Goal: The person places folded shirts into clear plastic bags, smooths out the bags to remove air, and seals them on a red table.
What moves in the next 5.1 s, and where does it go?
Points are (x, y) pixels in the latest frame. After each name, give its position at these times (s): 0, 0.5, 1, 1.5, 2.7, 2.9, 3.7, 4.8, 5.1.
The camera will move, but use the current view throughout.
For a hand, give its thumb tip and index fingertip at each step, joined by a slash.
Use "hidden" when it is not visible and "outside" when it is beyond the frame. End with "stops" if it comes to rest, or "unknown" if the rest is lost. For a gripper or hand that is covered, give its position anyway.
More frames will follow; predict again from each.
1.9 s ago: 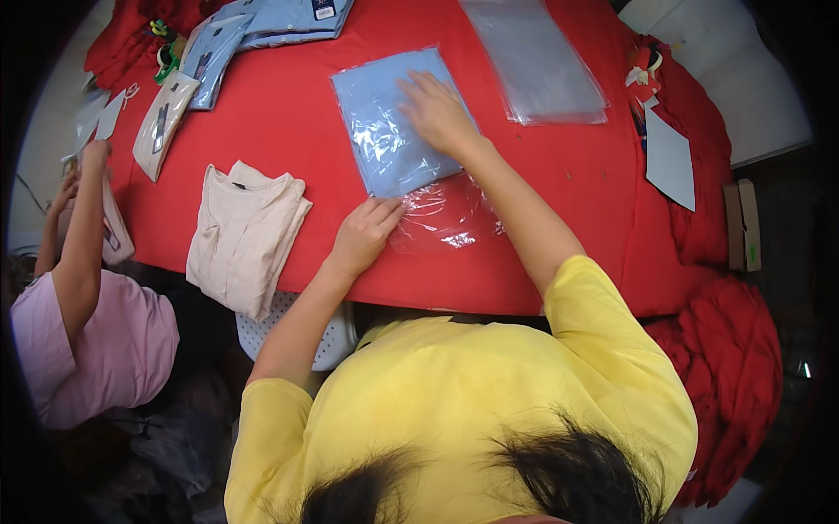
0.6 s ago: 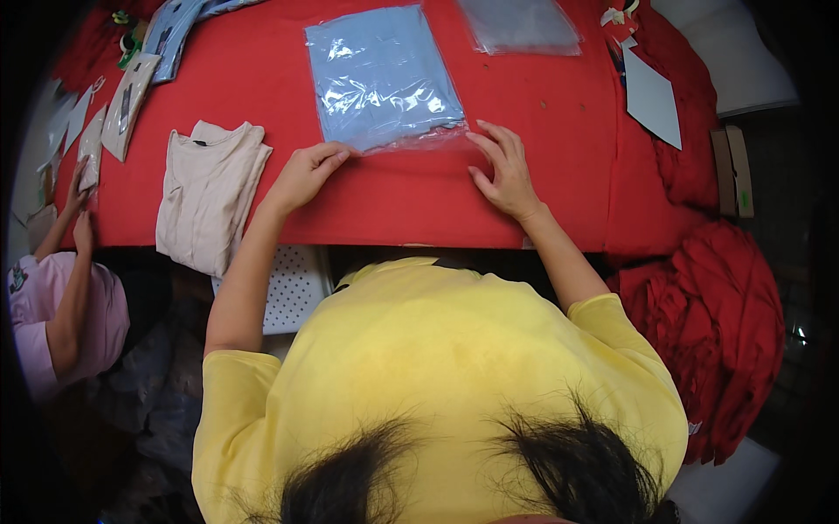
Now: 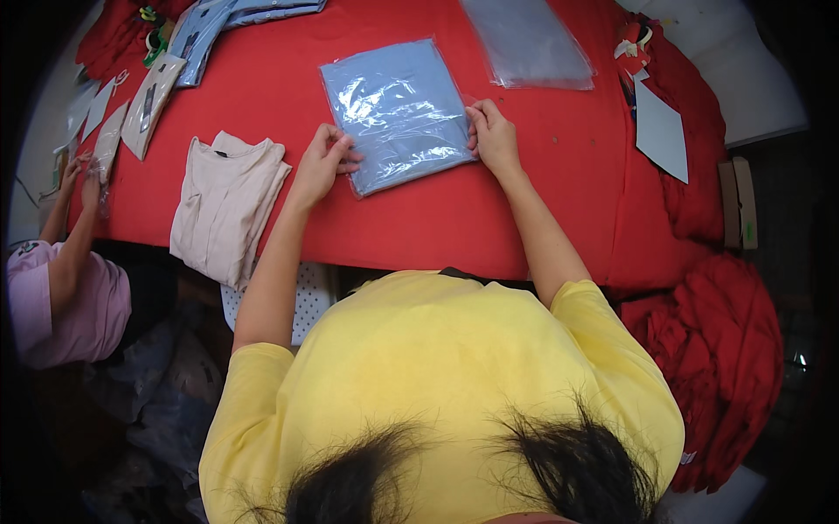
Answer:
blue shirt in clear plastic bag: (399, 115) (403, 128) (411, 135) (414, 134) (430, 142) (351, 113) (204, 40) (174, 53) (174, 53)
folded blue shirt with tag: (278, 7) (278, 7) (278, 7) (278, 7) (278, 7) (278, 7) (278, 7) (425, 111) (431, 129)
left hand: (347, 136)/(345, 141) (340, 155)/(326, 161) (407, 77)/(422, 63) (402, 72)/(417, 48) (379, 204)/(380, 166) (299, 153)/(286, 138) (164, 15)/(147, 13) (362, 79)/(361, 62) (369, 82)/(372, 72)
right hand: (468, 110)/(467, 116) (467, 109)/(483, 111) (372, 160)/(384, 107) (372, 152)/(387, 98) (484, 77)/(444, 91) (465, 49)/(432, 81) (313, 30)/(308, 16) (493, 160)/(470, 139) (459, 119)/(465, 90)

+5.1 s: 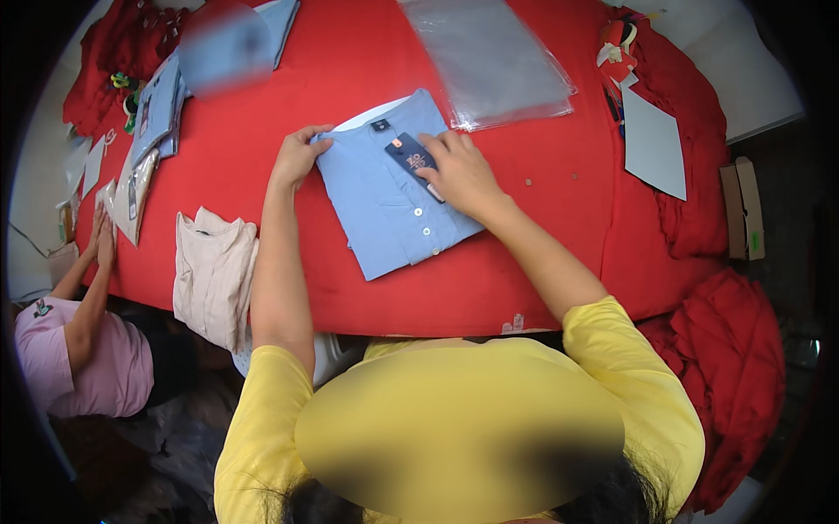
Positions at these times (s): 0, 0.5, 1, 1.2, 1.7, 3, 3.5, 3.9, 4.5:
folded blue shirt with tag: (396, 186) (402, 170) stops
clear plastic bag: (488, 58) (483, 51) (491, 26) outside outside (462, 218) (494, 295) (435, 327) (408, 286)
left hand: (330, 141)/(333, 129) (350, 113)/(345, 99) (459, 51)/(459, 40) (434, 14)/outside (450, 34)/(429, 11) (386, 169)/(383, 135) (472, 295)/(485, 280) (381, 320)/(398, 312) (353, 321)/(352, 313)
right hand: (420, 176)/(425, 140) (472, 109)/(483, 95) outside outside outside (469, 336)/(453, 313) (482, 329)/(476, 317) (484, 316)/(481, 283) (466, 247)/(459, 234)

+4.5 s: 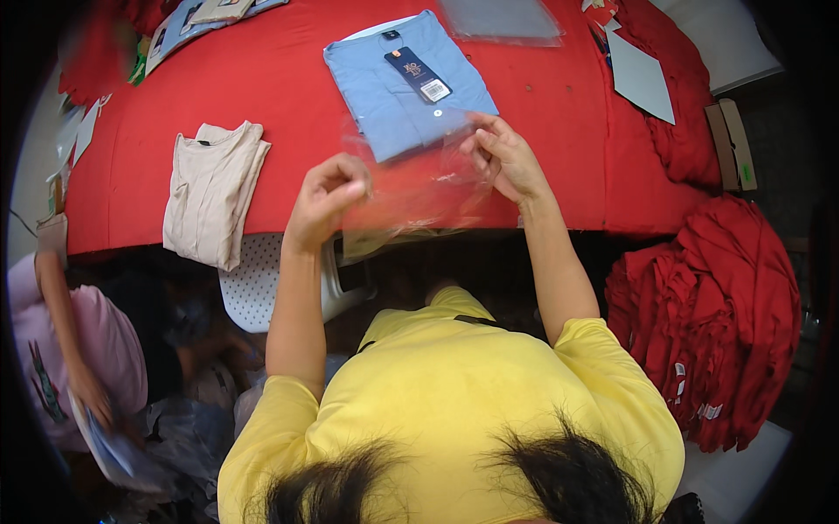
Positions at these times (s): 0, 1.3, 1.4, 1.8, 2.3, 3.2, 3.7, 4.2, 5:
folded blue shirt with tag: (410, 86) (410, 86) (407, 100) (405, 102) (408, 109) (407, 100) (404, 106) (406, 107) (361, 93)
clear plastic bag: (417, 190) (440, 165) (434, 157) (439, 152) (428, 141) (416, 106) (416, 122) (414, 118) (356, 78)
left hand: (371, 183)/(368, 180) (357, 136)/(349, 130) (361, 134)/(350, 121) (353, 120)/(338, 106) (341, 91)/(338, 92) (335, 69)/(331, 71) (335, 64)/(332, 65) (336, 58)/(331, 61) (453, 89)/(453, 78)
right hand: (479, 130)/(471, 122) (492, 87)/(493, 84) (480, 84)/(481, 81) (460, 72)/(459, 68) (450, 56)/(452, 54) (459, 44)/(460, 41) (409, 75)/(388, 53) (441, 41)/(439, 35) (479, 93)/(464, 101)

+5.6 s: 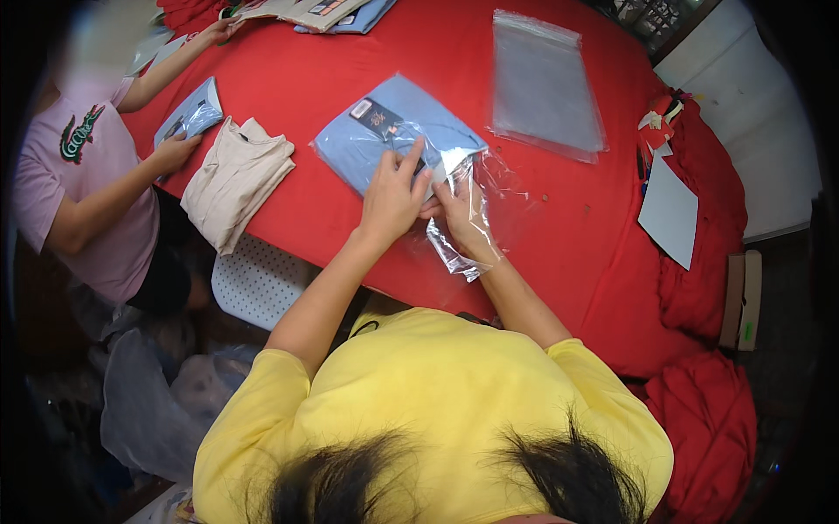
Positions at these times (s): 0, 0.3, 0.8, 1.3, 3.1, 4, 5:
folded blue shirt with tag: (396, 139) (413, 110) (412, 130) (409, 122) (397, 152) (400, 160) (396, 167)
clear plastic bag: (409, 155) (418, 129) (416, 146) (412, 145) (398, 158) (400, 160) (396, 167)
left hand: (429, 174)/(419, 145) (383, 167)/(366, 129) (378, 197)/(392, 180) (361, 204)/(381, 178) (347, 226)/(371, 216) (338, 182)/(334, 182) (403, 118)/(417, 105)
right hand: (436, 182)/(432, 166) (439, 177)/(414, 146) (362, 116)/(370, 86) (418, 110)/(437, 86) (462, 222)/(462, 224) (453, 160)/(472, 168) (351, 184)/(373, 140)

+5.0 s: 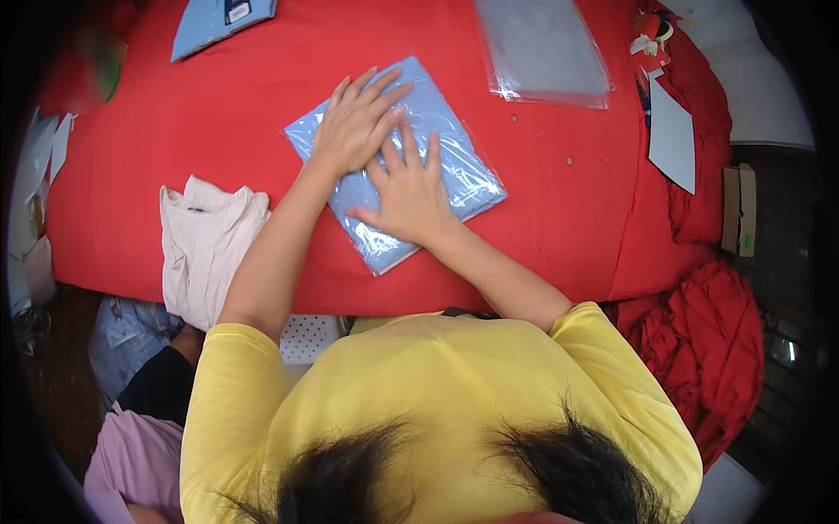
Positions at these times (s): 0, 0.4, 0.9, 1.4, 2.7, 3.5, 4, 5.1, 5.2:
folded blue shirt with tag: (396, 164) (394, 164) (394, 169) (396, 177) (377, 241) (95, 155) stops
clear plastic bag: (396, 164) (394, 164) (394, 169) (396, 177) (377, 241) (95, 155) stops
folded blue shirt with tag: (223, 21) (223, 21) (223, 21) (223, 21) (223, 21) (223, 21) outside (377, 160) (376, 169)
left hand: (393, 107)/(402, 83) (381, 225)/(378, 192) (394, 239)/(382, 200) (408, 231)/(386, 190) (348, 275)/(323, 251) (84, 185)/(65, 199) (201, 32)/(193, 34) (282, 134)/(258, 113) (277, 126)/(266, 104)
right hand: (356, 208)/(363, 145) (397, 221)/(382, 189) (410, 196)/(416, 155) (428, 139)/(432, 116) (502, 160)/(494, 151) (498, 116)/(493, 110) (547, 104)/(541, 90) (388, 61)/(378, 37) (371, 70)/(360, 58)

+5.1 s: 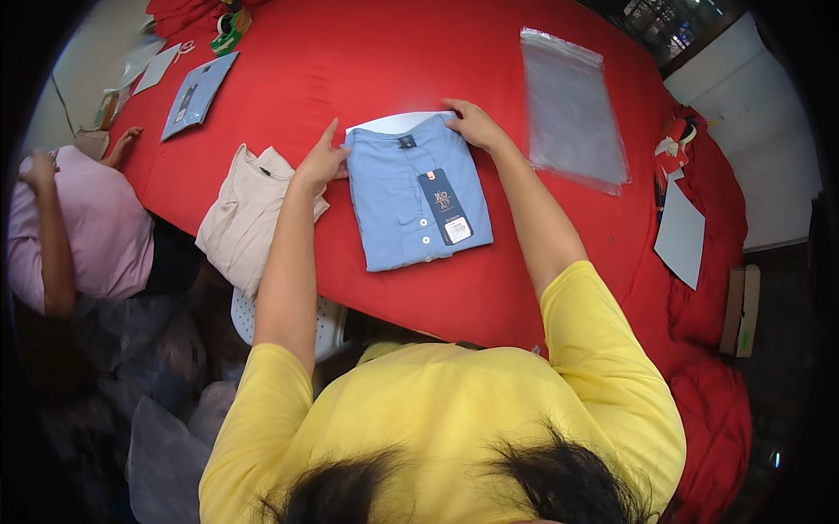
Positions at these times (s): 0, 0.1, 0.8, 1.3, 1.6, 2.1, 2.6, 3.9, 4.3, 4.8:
folded blue shirt with tag: (417, 191) (414, 198) (411, 229) (413, 222) stops
clear plastic bag: (572, 110) (572, 110) (572, 110) (569, 108) (584, 99) (615, 64) (702, 87) (523, 308) (484, 354) (397, 388)
left hand: (351, 151)/(336, 130) (348, 145)/(344, 126) (354, 161)/(354, 154) (524, 157)/(523, 147) (545, 94)/(544, 85) (548, 83)/(536, 57) (568, 69)/(546, 44) (506, 262)/(509, 256) (453, 290)/(453, 279) (358, 386)/(332, 371)
right hand: (446, 124)/(443, 103) (432, 127)/(425, 115) (444, 153)/(440, 150) (548, 139)/(548, 145) (624, 72)/(624, 74) (679, 42)/(680, 43) (756, 107)/(744, 95) (570, 242)/(574, 241) (568, 296)/(566, 275) (468, 330)/(456, 325)

